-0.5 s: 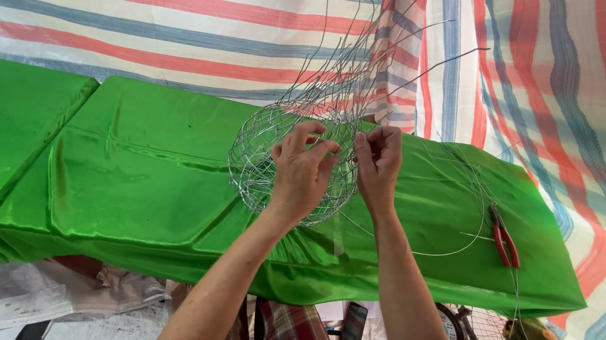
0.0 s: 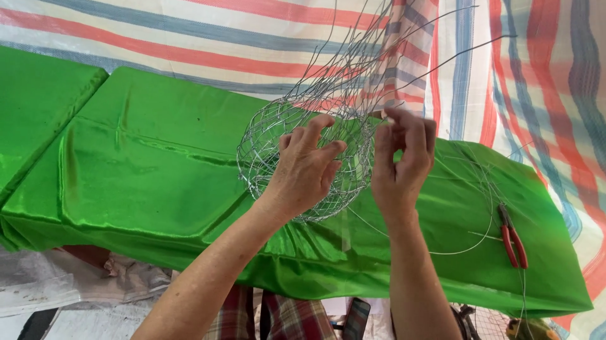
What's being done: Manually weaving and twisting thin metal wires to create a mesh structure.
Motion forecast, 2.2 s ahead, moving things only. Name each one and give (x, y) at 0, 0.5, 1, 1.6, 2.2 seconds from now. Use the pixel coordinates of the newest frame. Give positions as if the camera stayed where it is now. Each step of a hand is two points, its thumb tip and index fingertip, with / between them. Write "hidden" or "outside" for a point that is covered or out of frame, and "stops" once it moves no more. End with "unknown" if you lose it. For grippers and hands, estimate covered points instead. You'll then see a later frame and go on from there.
thin metal wire strand: (421, 76) (421, 70) (428, 101) (417, 207) (372, 212)
left hand: (336, 160)/(340, 149) (351, 173)/(351, 152) (354, 165)/(346, 156) (349, 159)/(347, 153) (356, 158)/(348, 162)
right hand: (386, 121)/(389, 109) (387, 94)/(380, 101) (385, 110)/(380, 124) (431, 207)/(416, 199) (403, 215)/(394, 215)

